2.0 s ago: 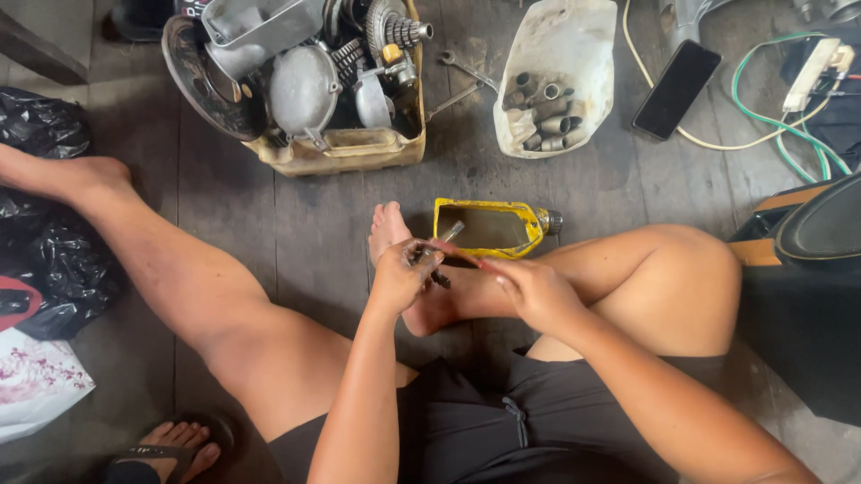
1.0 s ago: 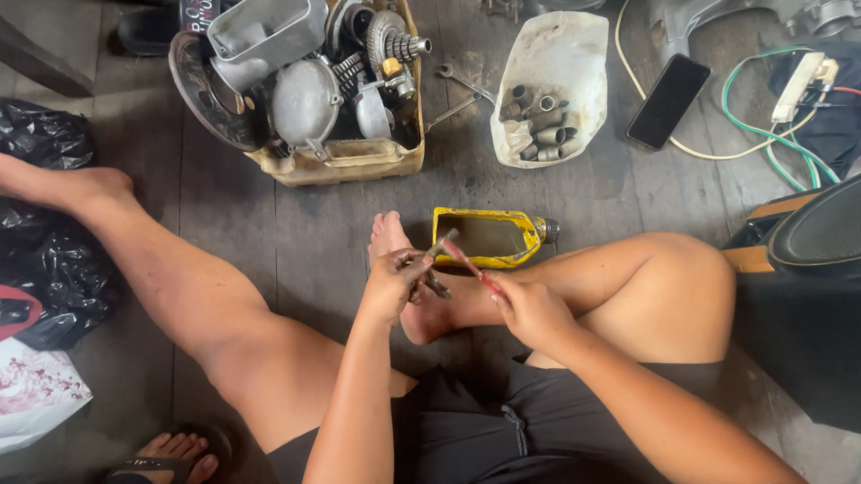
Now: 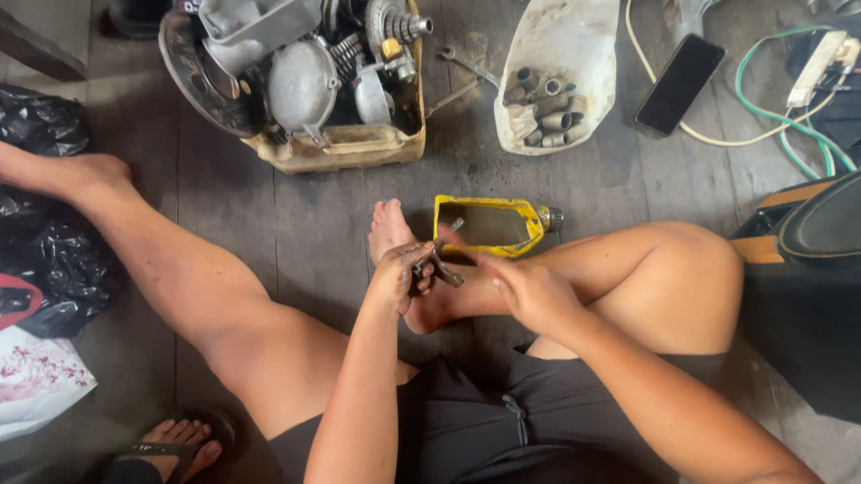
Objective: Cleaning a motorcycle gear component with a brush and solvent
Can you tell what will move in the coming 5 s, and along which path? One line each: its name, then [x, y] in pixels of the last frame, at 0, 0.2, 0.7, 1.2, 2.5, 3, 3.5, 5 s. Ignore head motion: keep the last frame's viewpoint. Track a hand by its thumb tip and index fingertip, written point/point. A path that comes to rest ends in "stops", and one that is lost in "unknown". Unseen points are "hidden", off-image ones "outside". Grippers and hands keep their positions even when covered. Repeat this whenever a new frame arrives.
metal kickstart gear shaft: [432, 258] [433, 258] [433, 258] [432, 258] [443, 255] [444, 258] [452, 266] [450, 271]
red toothbrush: [482, 262] [481, 263] [481, 265] [476, 267] [469, 286] [472, 292] [478, 308] [495, 280]
left hand: [432, 241]/[430, 249] [435, 242]/[431, 249] [432, 237]/[431, 248] [427, 229]/[431, 248] [438, 243]/[439, 261] [442, 245]/[442, 264] [448, 257]/[445, 280] [460, 272]/[453, 265]

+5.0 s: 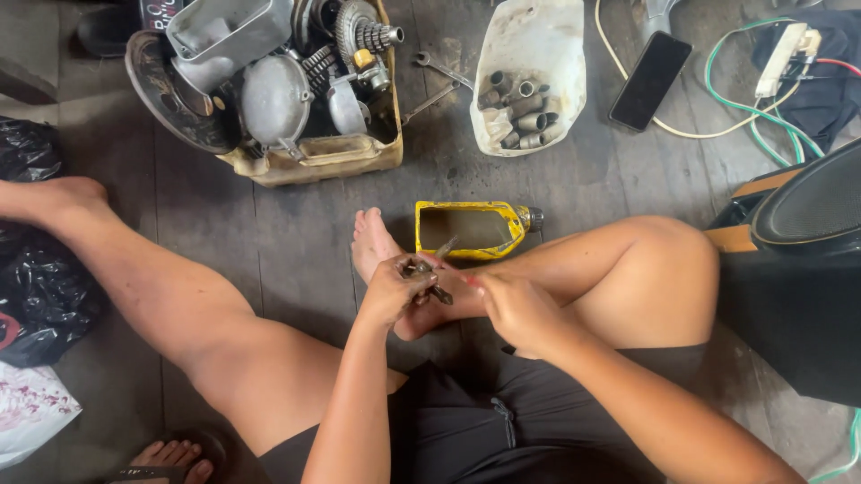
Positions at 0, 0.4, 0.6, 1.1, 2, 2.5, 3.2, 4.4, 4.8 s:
red toothbrush: [471, 281] [483, 255] [467, 278] [460, 282] [479, 256] [471, 264] [472, 264] [478, 251] [470, 264]
left hand: [437, 275]/[431, 268] [432, 273]/[427, 268] [434, 275]/[429, 269] [435, 275]/[429, 272] [434, 270]/[429, 267] [426, 276]/[418, 260] [415, 257]/[420, 260] [397, 250]/[395, 238] [412, 261]/[419, 268]
right hand: [478, 291]/[476, 289] [496, 276]/[494, 262] [478, 292]/[471, 276] [471, 304]/[467, 285] [489, 280]/[488, 262] [479, 288]/[478, 266] [479, 279]/[472, 262] [493, 272]/[480, 260] [482, 277]/[474, 267]

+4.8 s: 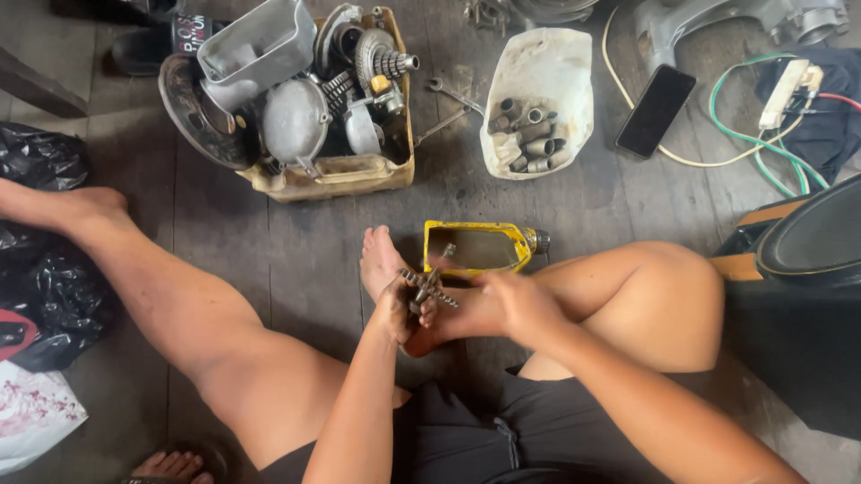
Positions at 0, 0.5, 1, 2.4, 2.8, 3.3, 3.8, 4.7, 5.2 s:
metal kickstart gear shaft: [429, 284] [432, 288] [428, 286] [427, 288] [428, 290] [429, 292] [427, 296] [427, 292] [441, 298]
red toothbrush: [476, 280] [479, 263] [484, 268] [484, 272] [474, 295] [474, 297] [467, 313] [475, 294] [477, 294]
left hand: [420, 276]/[426, 282] [423, 284]/[432, 293] [419, 274]/[423, 286] [418, 277]/[421, 286] [418, 280]/[420, 293] [422, 281]/[440, 288] [417, 277]/[404, 265] [410, 270]/[427, 272] [440, 284]/[448, 285]
right hand: [488, 293]/[480, 283] [492, 278]/[487, 269] [498, 283]/[493, 273] [496, 291]/[497, 283] [491, 308]/[489, 298] [491, 311]/[489, 305] [477, 322]/[478, 328] [486, 303]/[486, 301] [488, 308]/[485, 302]

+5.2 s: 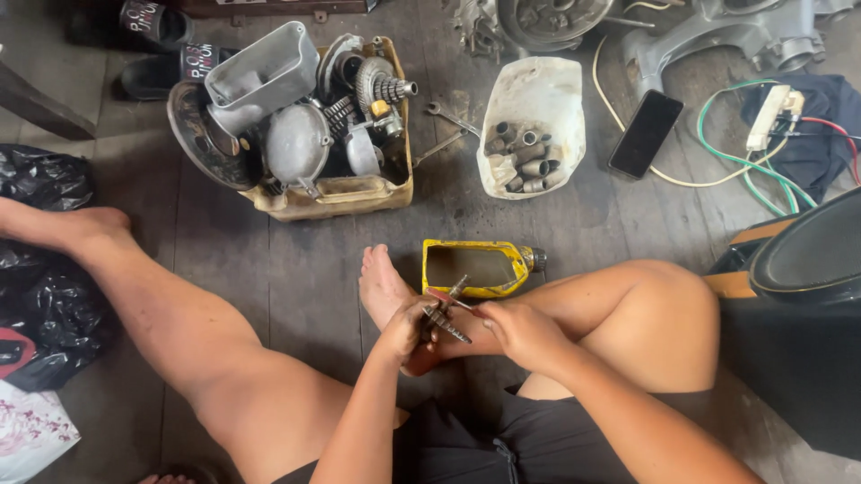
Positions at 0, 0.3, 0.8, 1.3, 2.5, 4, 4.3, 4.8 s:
metal kickstart gear shaft: [439, 315] [433, 311] [427, 308] [419, 305] [423, 289] [447, 307] [450, 312] [453, 320]
red toothbrush: [474, 311] [487, 307] [492, 289] [482, 309] [490, 285] [497, 315] stops
left hand: [438, 301]/[446, 302] [429, 292]/[438, 298] [421, 292]/[432, 292] [377, 259]/[394, 265] [413, 273]/[420, 282] [442, 302]/[452, 296] [440, 305]/[456, 301] [431, 304]/[446, 319]
right hand: [484, 324]/[481, 319] [501, 320]/[494, 312] [507, 306]/[500, 298] [493, 318]/[487, 309] [502, 287]/[502, 282] [512, 322]/[506, 316] stops

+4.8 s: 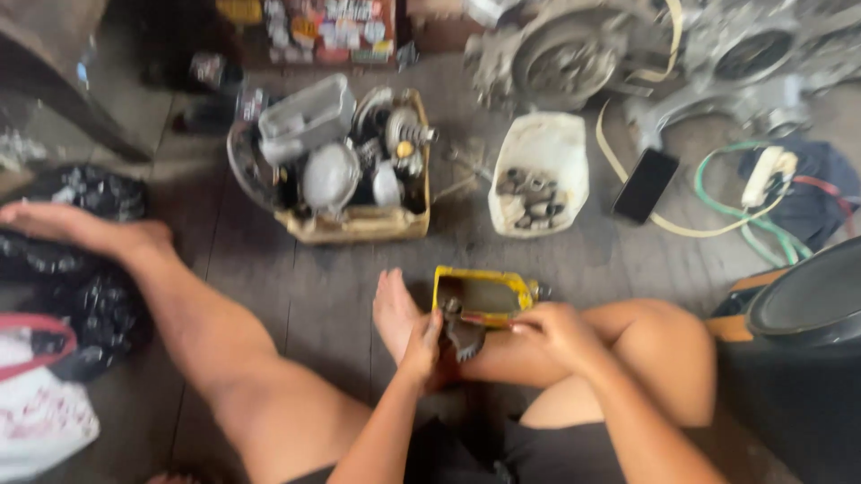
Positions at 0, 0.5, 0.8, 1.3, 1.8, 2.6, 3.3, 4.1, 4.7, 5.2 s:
metal kickstart gear shaft: [457, 331] [449, 323] [449, 319] [446, 312] [448, 316] [450, 316] [450, 317] [456, 318] stops
red toothbrush: [504, 323] [502, 323] [498, 338] [504, 311] [504, 317] [507, 310] [507, 303] [500, 319] [486, 309] [493, 306]
left hand: [438, 312]/[451, 330] [431, 302]/[445, 320] [426, 298]/[446, 319] [431, 292]/[396, 255] [429, 293]/[409, 272] [427, 293]/[430, 306] [430, 294]/[438, 327] [439, 297]/[443, 331] [436, 288]/[446, 327] [430, 288]/[454, 314]
right hand: [516, 331]/[513, 327] [516, 328]/[511, 323] [511, 339]/[505, 336] [515, 323]/[513, 319] [516, 327]/[512, 323] [517, 322]/[513, 319] [519, 316]/[516, 312] [508, 323]/[503, 321] [491, 310]/[491, 306] [502, 309]/[501, 304]

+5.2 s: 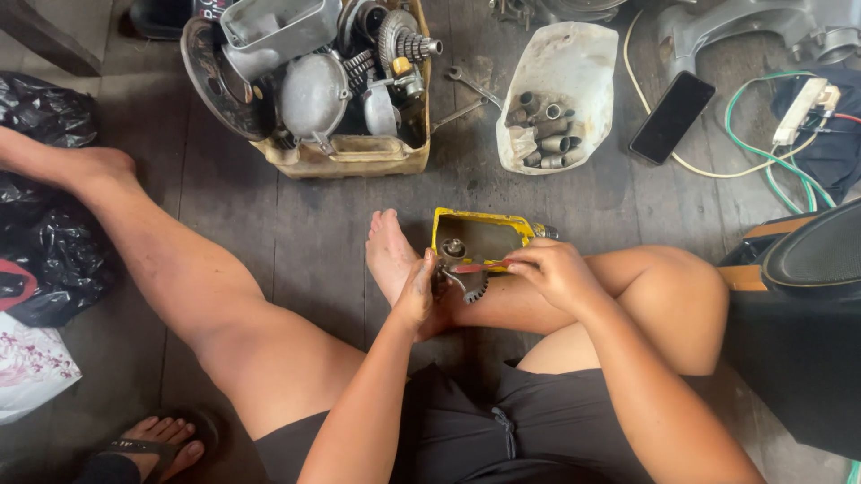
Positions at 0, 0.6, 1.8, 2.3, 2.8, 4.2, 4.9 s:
red toothbrush: [500, 265] [505, 272] [505, 285] [510, 273] [516, 270] [519, 279] [514, 284]
left hand: [432, 244]/[457, 271] [465, 270]/[462, 290] [459, 265]/[446, 282] [454, 265]/[444, 279] [448, 274]/[450, 281] [460, 276]/[451, 284] [461, 278]/[453, 285]
right hand: [510, 269]/[509, 263] [496, 279]/[495, 274] [515, 291]/[506, 287] [522, 282]/[512, 278] [522, 280]/[517, 277] [522, 290]/[516, 284] [527, 296]/[521, 290]

